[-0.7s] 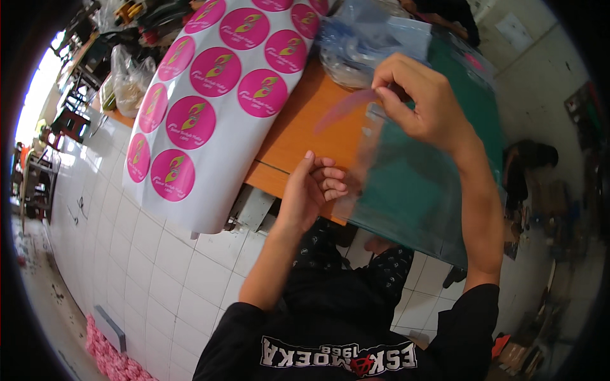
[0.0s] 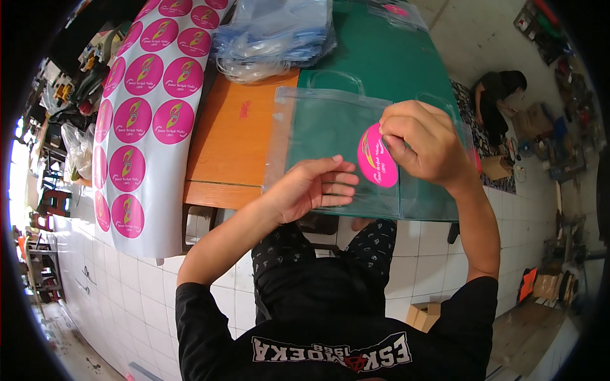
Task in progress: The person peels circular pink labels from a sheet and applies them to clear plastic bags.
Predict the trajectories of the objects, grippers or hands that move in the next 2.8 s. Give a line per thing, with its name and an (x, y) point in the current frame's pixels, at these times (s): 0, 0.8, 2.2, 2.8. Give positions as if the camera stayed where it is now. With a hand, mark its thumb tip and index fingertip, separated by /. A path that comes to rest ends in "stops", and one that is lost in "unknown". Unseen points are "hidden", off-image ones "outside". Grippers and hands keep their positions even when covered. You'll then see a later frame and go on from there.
round pink label sticker: (377, 155) (385, 168) (358, 158) (379, 158)
left hand: (337, 154)/(351, 167) (350, 156)/(361, 158) (327, 156)/(327, 149) (340, 151)/(338, 137)
right hand: (380, 133)/(388, 130) (413, 146)/(419, 144) (388, 156)/(391, 151) (409, 160)/(410, 157)

